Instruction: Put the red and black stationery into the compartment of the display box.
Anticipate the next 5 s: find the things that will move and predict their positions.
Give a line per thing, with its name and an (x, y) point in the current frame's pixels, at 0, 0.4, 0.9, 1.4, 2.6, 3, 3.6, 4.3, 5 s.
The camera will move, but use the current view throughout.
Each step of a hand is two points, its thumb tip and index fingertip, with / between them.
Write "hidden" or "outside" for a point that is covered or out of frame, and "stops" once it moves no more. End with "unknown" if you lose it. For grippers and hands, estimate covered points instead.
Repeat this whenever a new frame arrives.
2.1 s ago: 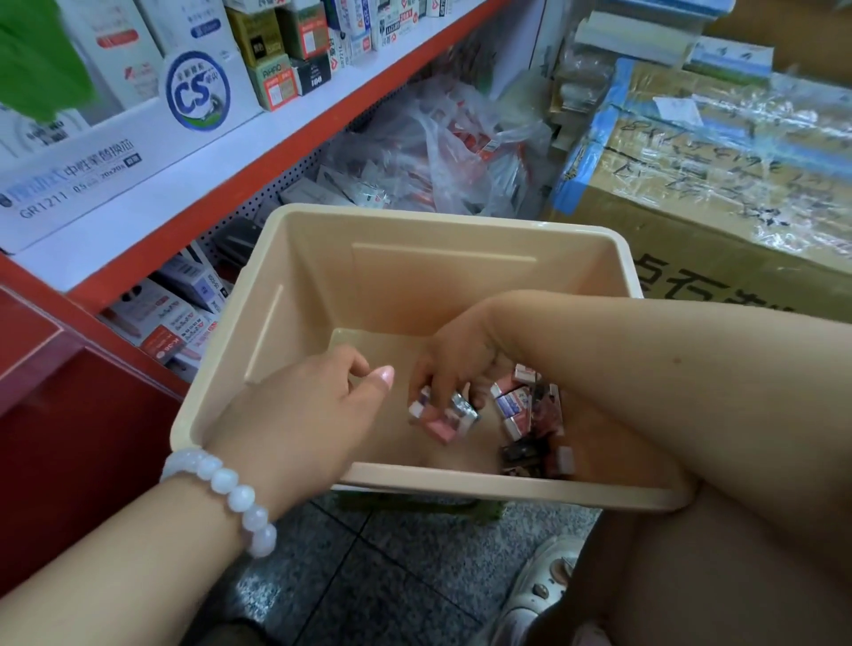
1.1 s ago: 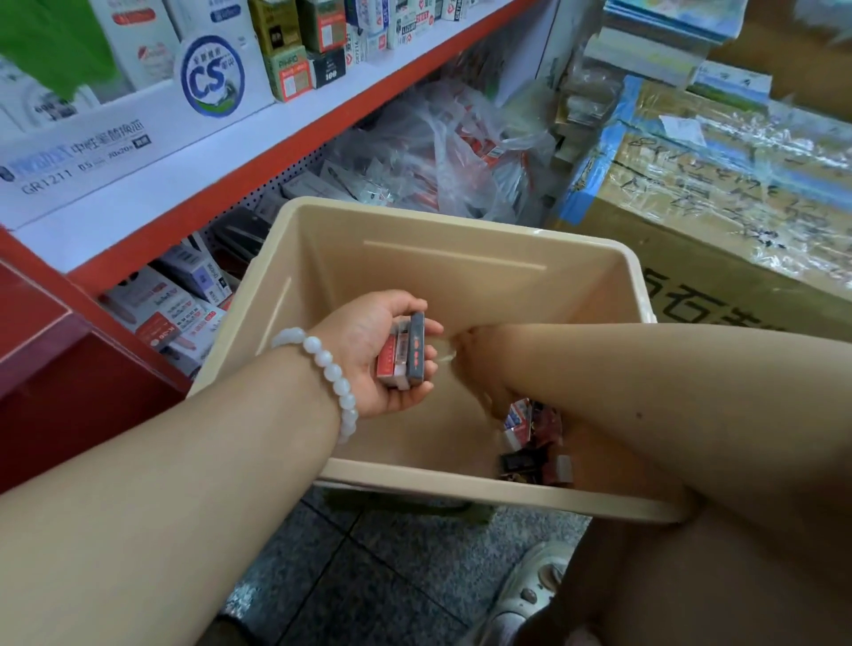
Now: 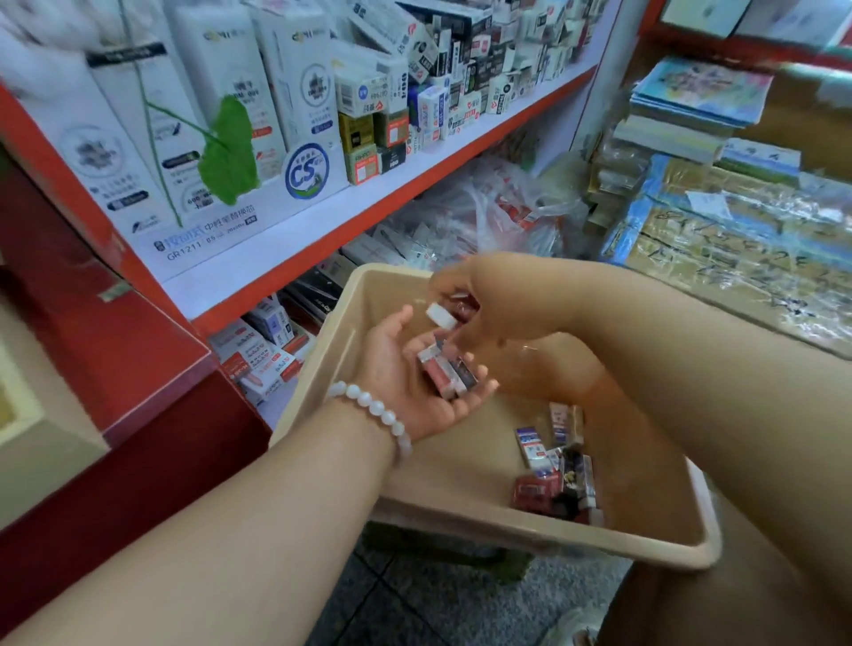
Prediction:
red wrapped eraser: (462, 309) (413, 365) (282, 388) hidden hidden outside outside outside hidden
black cartoon eraser: (459, 369) hidden hidden hidden hidden outside outside outside outside
left hand: (423, 307)/(467, 327) (398, 294)/(448, 306) (307, 356)/(331, 329) unknown
right hand: (446, 345)/(441, 320) (428, 358)/(404, 316) (290, 314)/(290, 274) outside unknown

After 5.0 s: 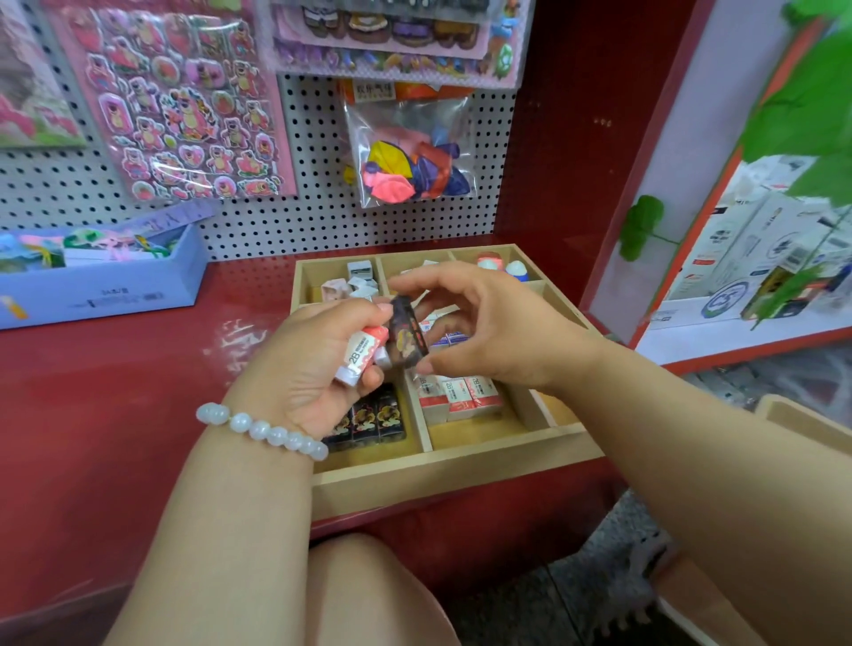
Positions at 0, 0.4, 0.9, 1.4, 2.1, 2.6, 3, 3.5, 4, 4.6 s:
black cartoon eraser: (406, 333) (407, 342) (341, 411) (327, 420) (338, 420) stops
white and red eraser: (361, 354) (306, 367) (245, 366) (255, 381) (304, 403) (293, 383) (312, 352) (368, 338) (467, 378) (460, 382)
white and red eraser: hidden hidden hidden hidden hidden (294, 324) (302, 313) (328, 318) (387, 350) (392, 330)
blue and white eraser: hidden hidden hidden hidden (343, 354) (436, 329) (425, 329) (433, 331) (443, 334) (443, 334)
left hand: (394, 312)/(398, 310) (342, 319)/(350, 300) (279, 315)/(288, 290) (295, 328)/(303, 301) (351, 367)/(360, 303) (340, 342)/(339, 302) (327, 362)/(340, 290) (352, 334)/(347, 299) (398, 338)/(408, 325) (414, 346)/(406, 327)
right hand: (417, 370)/(388, 290) (420, 388)/(405, 323) (314, 443)/(309, 404) (322, 441)/(317, 402) (361, 358)/(336, 347) (435, 324)/(439, 313) (422, 319)/(412, 318) (378, 334)/(369, 317) (482, 357)/(494, 366) (463, 327)/(476, 342)

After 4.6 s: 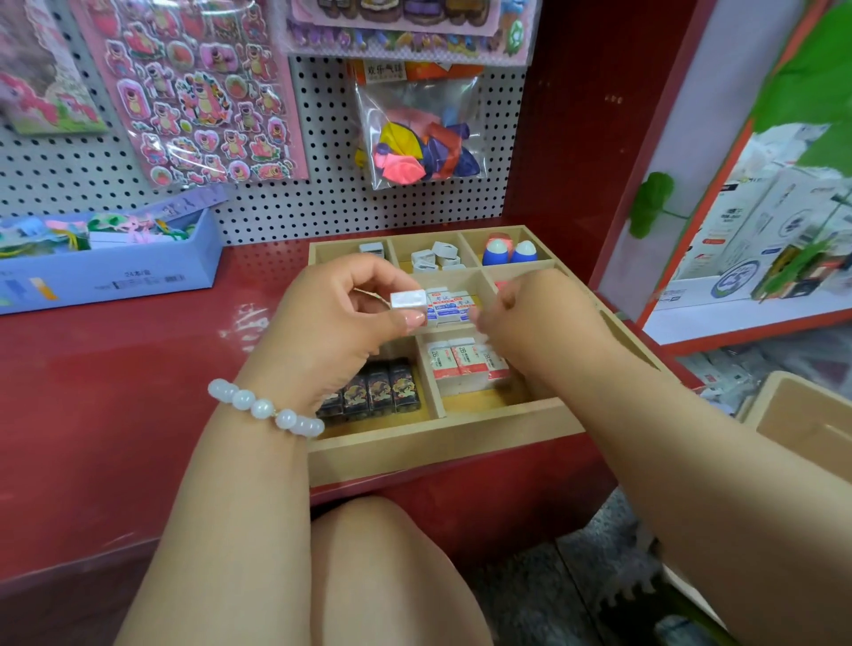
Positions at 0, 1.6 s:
left hand: (428, 318)/(421, 299) (474, 324)/(496, 310)
right hand: (475, 302)/(487, 318) (502, 343)/(500, 338)

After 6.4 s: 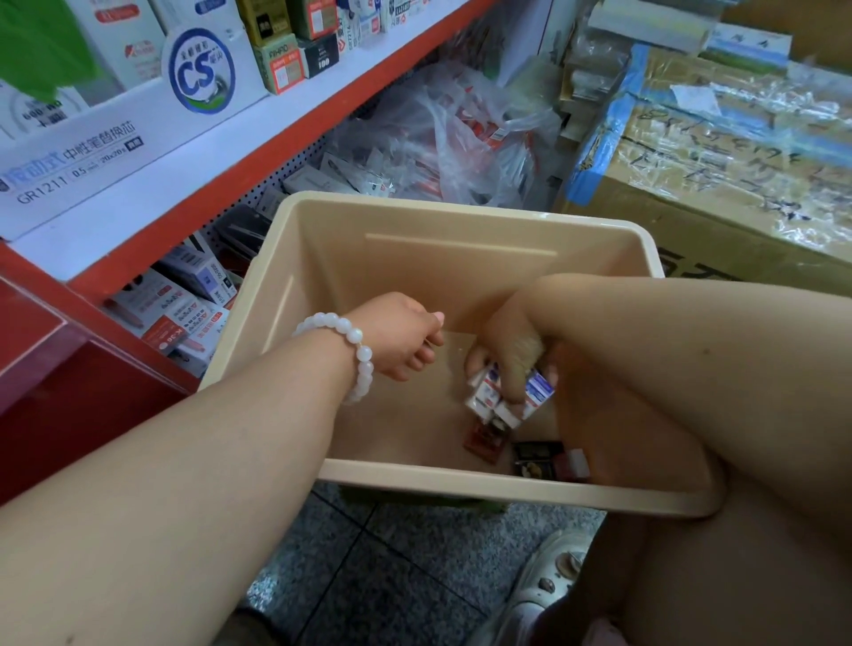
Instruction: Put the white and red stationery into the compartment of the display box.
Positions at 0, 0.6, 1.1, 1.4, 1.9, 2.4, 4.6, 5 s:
blue and white eraser: hidden hidden (422, 209) (420, 175) (469, 106) (308, 132) hidden outside
beige eraser: hidden hidden (444, 279) (436, 264) (405, 253) (297, 270) hidden hidden
blue and white eraser: hidden (400, 254) (382, 287) (390, 277) (364, 264) (214, 266) hidden hidden
blue and white eraser: (532, 393) (431, 298) (430, 319) (433, 314) (409, 296) (297, 329) hidden hidden
black cartoon eraser: hidden hidden (391, 336) (397, 329) (374, 317) (238, 364) hidden hidden
left hand: (439, 311)/(442, 343) (390, 187)/(467, 220) (376, 208)/(466, 219) (390, 227)/(453, 222) (347, 204)/(415, 205) (160, 201)/(284, 184) unknown
right hand: (524, 410)/(497, 402) (418, 316)/(380, 251) (412, 283)/(376, 211) (405, 165)/(400, 166) (496, 45)/(462, 73) (327, 31)/(313, 90) unknown

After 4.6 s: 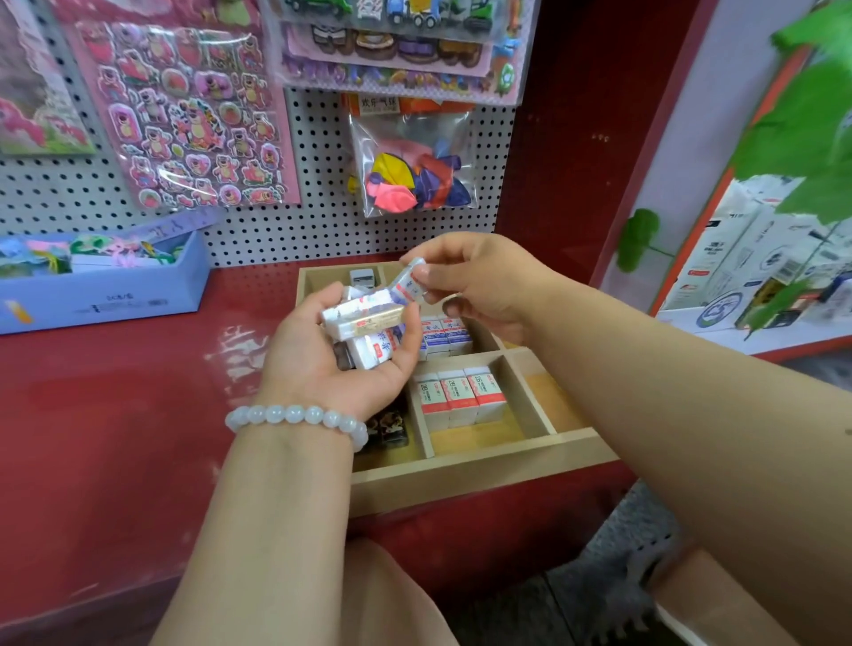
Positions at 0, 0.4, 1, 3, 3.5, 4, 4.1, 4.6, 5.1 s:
blue and white eraser: (409, 282) (419, 327) (412, 331) hidden (411, 327) stops
beige eraser: (371, 321) (358, 322) (336, 324) hidden (346, 352) stops
blue and white eraser: (354, 310) (339, 311) (315, 312) (310, 307) (396, 321) (451, 329) stops
red sleeved white eraser: hidden hidden hidden (298, 279) (293, 304) (335, 294) (347, 293) (477, 272) (490, 364)
blue and white eraser: (374, 348) (361, 347) (340, 346) (325, 348) (325, 345) (344, 349) (352, 352) (399, 363) (355, 342)
black cartoon eraser: (343, 354) (331, 355) (312, 355) hidden (307, 332) (333, 332) (343, 335) (391, 347) (334, 349)
right hand: (415, 271)/(405, 267) (422, 309)/(427, 312) (410, 354)/(410, 324) (321, 304)/(317, 294) unknown

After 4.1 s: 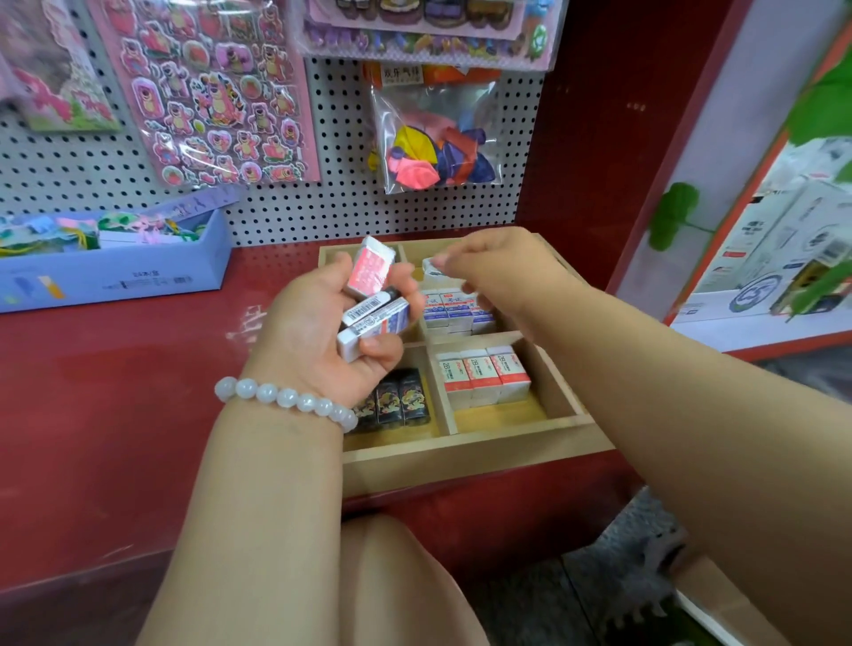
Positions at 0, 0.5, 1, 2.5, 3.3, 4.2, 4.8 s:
red sleeved white eraser: (370, 268) (503, 247) (514, 342) (453, 361) stops
blue and white eraser: (374, 328) (421, 339) (375, 318) (493, 280) (477, 301) stops
black cartoon eraser: (366, 309) (414, 322) (357, 324) (361, 287) (373, 278) (362, 403) (399, 405)
left hand: (353, 257)/(417, 274) (410, 269)/(471, 298) (374, 264)/(401, 272) (364, 269)/(382, 266) (372, 261)/(374, 263) (288, 265)/(316, 275) (411, 248)/(437, 253)
right hand: (436, 256)/(437, 268) (503, 220)/(500, 225) (482, 324)/(509, 309) (510, 266)/(507, 269) (451, 260)/(441, 249) (349, 430)/(354, 386) (465, 367)/(476, 372)

